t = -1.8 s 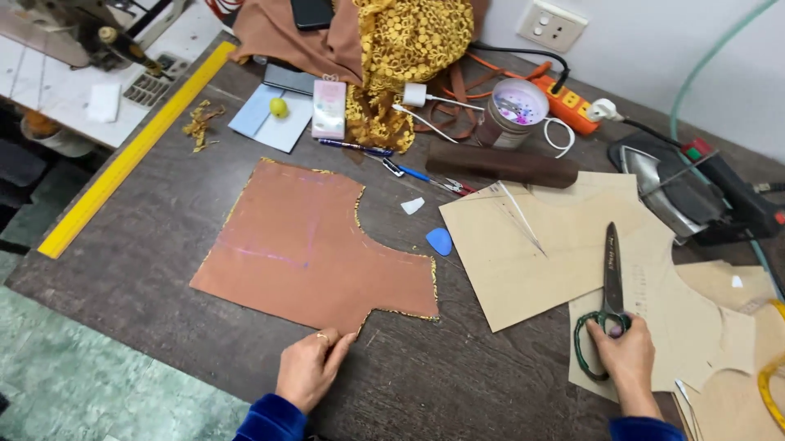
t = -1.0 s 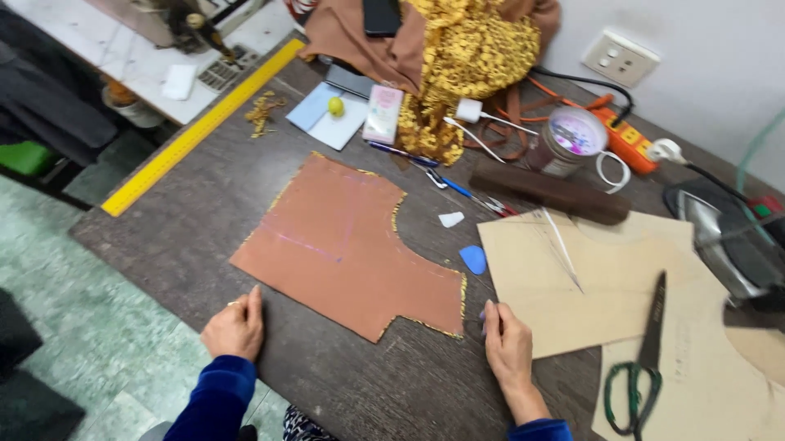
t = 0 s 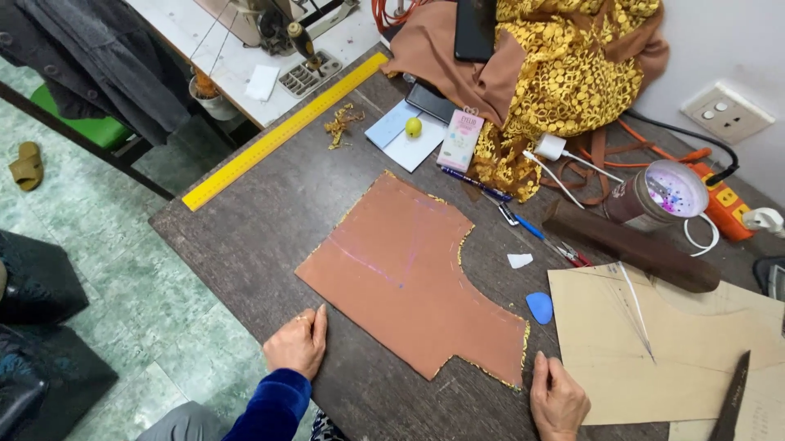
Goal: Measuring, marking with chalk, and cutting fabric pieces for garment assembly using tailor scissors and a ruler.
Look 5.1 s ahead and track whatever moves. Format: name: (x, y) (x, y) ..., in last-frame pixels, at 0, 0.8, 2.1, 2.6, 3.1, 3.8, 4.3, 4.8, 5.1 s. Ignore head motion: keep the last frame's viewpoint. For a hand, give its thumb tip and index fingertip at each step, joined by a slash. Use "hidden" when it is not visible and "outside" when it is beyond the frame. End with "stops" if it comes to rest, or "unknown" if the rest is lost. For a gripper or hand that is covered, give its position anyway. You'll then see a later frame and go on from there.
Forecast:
white tailor's chalk: (520, 260) (520, 260) (522, 264) (492, 258) (480, 263) (493, 309) (487, 306) (499, 327) (492, 317)
left hand: (323, 309)/(310, 335) (314, 321)/(296, 340) (317, 326)/(294, 342) (314, 328)/(293, 344) (313, 327)/(290, 342) (259, 163)/(245, 149) (292, 154)/(291, 129) (361, 119)/(369, 105) (349, 134)/(355, 124)
right hand: (540, 358)/(546, 379) (535, 359)/(544, 383) (517, 268)/(527, 261) (481, 262)/(496, 254) (470, 268)/(483, 261) (491, 312)/(493, 308) (485, 311)/(486, 309) (493, 316)/(492, 316) (490, 319)/(491, 318)

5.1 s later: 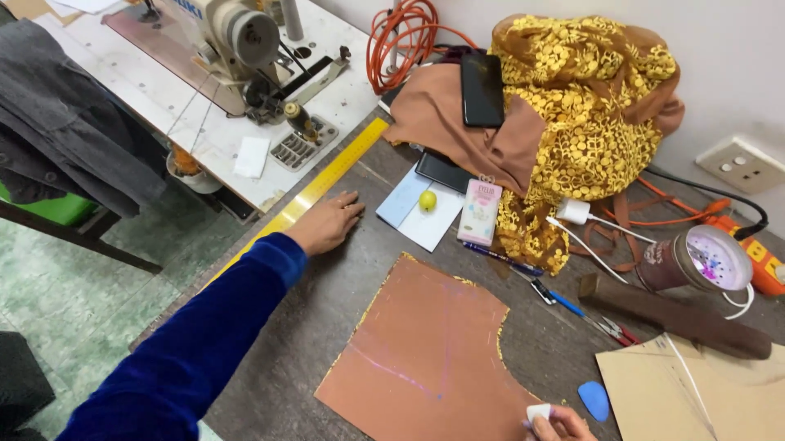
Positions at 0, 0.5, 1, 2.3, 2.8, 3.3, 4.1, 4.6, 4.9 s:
white tailor's chalk: (538, 413) (532, 412) (540, 427) hidden hidden (400, 320) (416, 379) outside outside
long yellow ruler: (285, 218) (285, 218) (285, 218) (285, 218) (285, 218) (285, 218) (285, 218) (330, 248) (320, 219)
left hand: (358, 218)/(363, 203) (345, 246)/(373, 215) (345, 248)/(357, 237) (187, 179)/(182, 172) (193, 175)/(186, 169) (182, 168)/(178, 159) (216, 186)/(213, 182) (299, 284)/(284, 264) (281, 259)/(264, 257)
right hand: (537, 416)/(537, 413) (528, 418)/(528, 410) (538, 434)/(537, 428) unknown

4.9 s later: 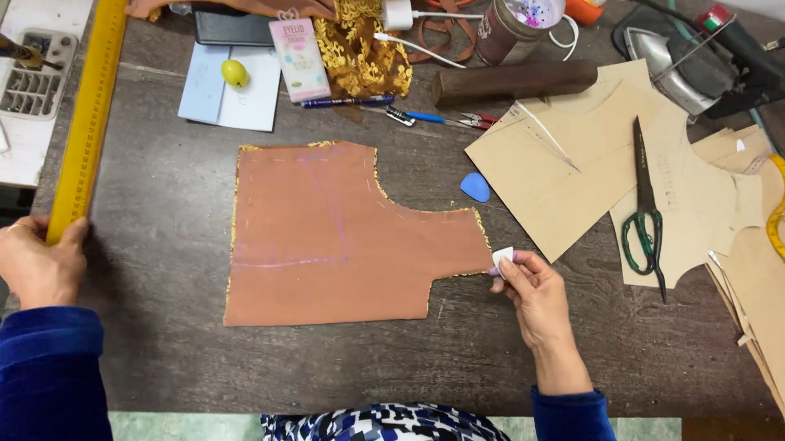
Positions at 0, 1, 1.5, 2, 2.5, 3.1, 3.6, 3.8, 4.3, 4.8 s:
white tailor's chalk: (503, 256) (355, 282) (368, 261) (369, 300) (354, 325) (359, 330) (352, 330) (353, 330) (351, 328) (344, 338)
long yellow ruler: (83, 147) (261, 229) (329, 228) (346, 268) (323, 273) (329, 273) stops
left hand: (84, 218)/(61, 227) (337, 297)/(324, 290) (382, 305)/(377, 306) (265, 185)/(265, 153) (286, 181)/(301, 157) (290, 189)/(306, 160) (308, 184)/(320, 159) (308, 185)/(322, 160) (309, 186)/(324, 159) (325, 207)/(323, 163)
right hand: (502, 260)/(503, 257) (355, 290)/(355, 286) (365, 267)/(366, 263) (366, 304)/(369, 302) (349, 327)/(351, 325) (357, 333)/(360, 332) (349, 332)/(352, 333) (350, 333)/(351, 334) (346, 331)/(349, 330) (342, 335)/(347, 337)

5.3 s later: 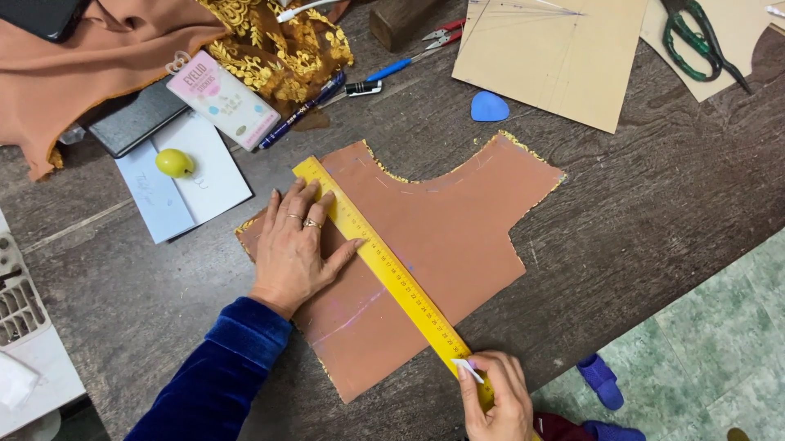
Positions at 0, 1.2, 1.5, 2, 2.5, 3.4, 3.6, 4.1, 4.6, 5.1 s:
white tailor's chalk: (465, 367) (453, 381) (454, 379) (455, 379) (475, 369) (525, 145) (536, 134) (515, 156) (392, 180) (351, 156)
long yellow ruler: (416, 305) (417, 303) (416, 302) (417, 302) (417, 305) (415, 303) (413, 303) (413, 302) (457, 357) (457, 358)
brown cut fabric bodice piece: (397, 257) (397, 257) (397, 257) (397, 257) (397, 257) (400, 254) (399, 254) (401, 253) (383, 279) (386, 277)
left hand: (362, 244)/(328, 197) (360, 243)/(329, 196) (363, 242)/(330, 195) (363, 242)/(329, 194) (366, 241)/(330, 201) (361, 249)/(342, 204) (361, 249)/(341, 205) (363, 247)/(342, 204) (357, 238)/(343, 216) (346, 230)/(346, 221)
right hand: (461, 370)/(466, 364) (447, 380)/(449, 373) (445, 375)/(450, 370) (449, 376)/(451, 370) (468, 368)/(467, 364) (525, 152)/(532, 144) (537, 140)/(544, 132) (512, 163)/(519, 158) (398, 188)/(398, 179) (353, 160)/(350, 143)

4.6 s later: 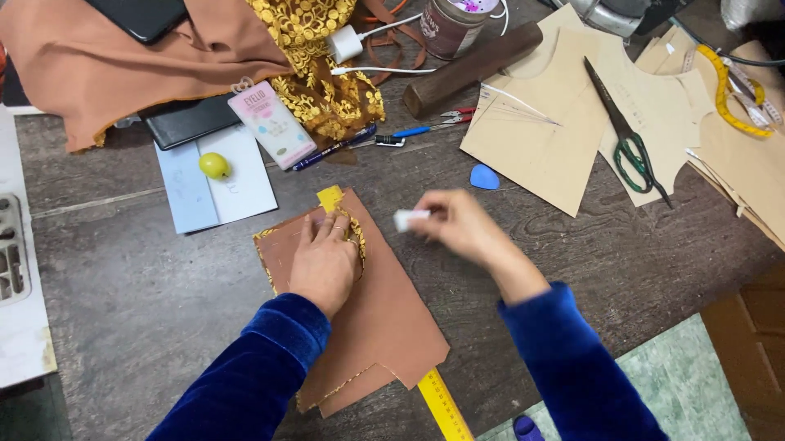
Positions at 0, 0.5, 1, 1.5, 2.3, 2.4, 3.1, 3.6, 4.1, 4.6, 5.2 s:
white tailor's chalk: (407, 219) (368, 193) (359, 183) (375, 201) (392, 237) (393, 239) (404, 256) (415, 272) (360, 367) outside (502, 290)
long yellow ruler: (432, 387) (434, 387) (433, 388) (432, 388) (433, 394) (433, 395) (436, 393) (440, 393) outside (438, 396) (412, 337)
brown cut fabric bodice piece: (368, 309) (371, 306) (371, 306) (370, 308) (367, 313) (368, 313) (367, 312) (367, 312) (363, 312) (366, 314) (404, 293)
left hand: (359, 265)/(350, 243) (353, 255)/(352, 247) (352, 256)/(352, 251) (352, 258)/(352, 247) (363, 283)/(348, 249) (363, 285)/(348, 249) (366, 287)/(347, 249) (366, 285)/(349, 247) (361, 283)/(349, 245) (366, 278)/(348, 250) (372, 279)/(355, 233)
right hand: (412, 226)/(413, 219) (370, 196)/(369, 182) (359, 189)/(354, 178) (371, 211)/(364, 202) (389, 247)/(382, 238) (389, 249)/(381, 240) (402, 262)/(394, 258) (413, 280)/(406, 277) (364, 370)/(365, 364) outside/(307, 434) (512, 297)/(518, 295)

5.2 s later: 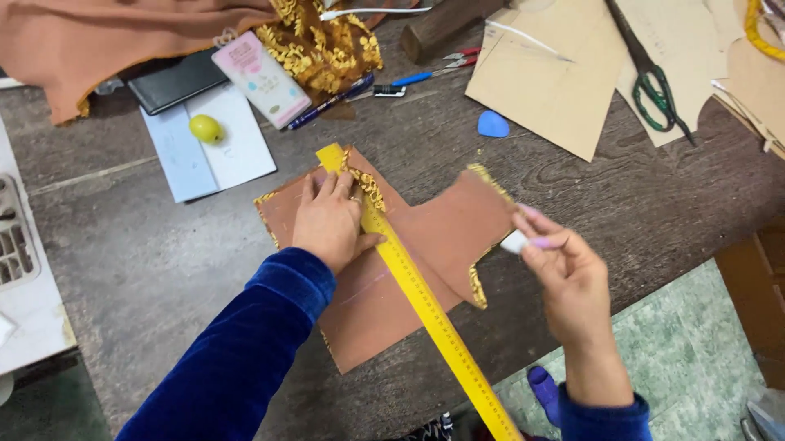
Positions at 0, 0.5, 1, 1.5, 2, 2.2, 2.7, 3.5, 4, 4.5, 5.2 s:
white tailor's chalk: (514, 241) (540, 219) (471, 348) (480, 372) (479, 373) (484, 367) (495, 355) (493, 351) (494, 349) (497, 344) (460, 326)
long yellow ruler: (422, 296) (423, 296) (424, 298) (426, 298) (427, 301) (431, 301) (434, 308) (435, 305) stops
left hand: (378, 240)/(356, 195) (380, 240)/(359, 184) (386, 240)/(362, 182) (387, 239)/(362, 182) (388, 239)/(365, 181) (382, 227)/(358, 187) (352, 223)/(337, 185) (355, 226)/(339, 184) stops
right hand: (524, 248)/(531, 245) (547, 222)/(554, 222) (478, 350)/(479, 355) (488, 372)/(488, 378) (487, 376)/(486, 380) (492, 375)/(491, 372) (508, 359)/(503, 359) (502, 354)/(502, 358) (504, 351)/(504, 354) (509, 348)/(508, 352) (466, 334)/(467, 330)

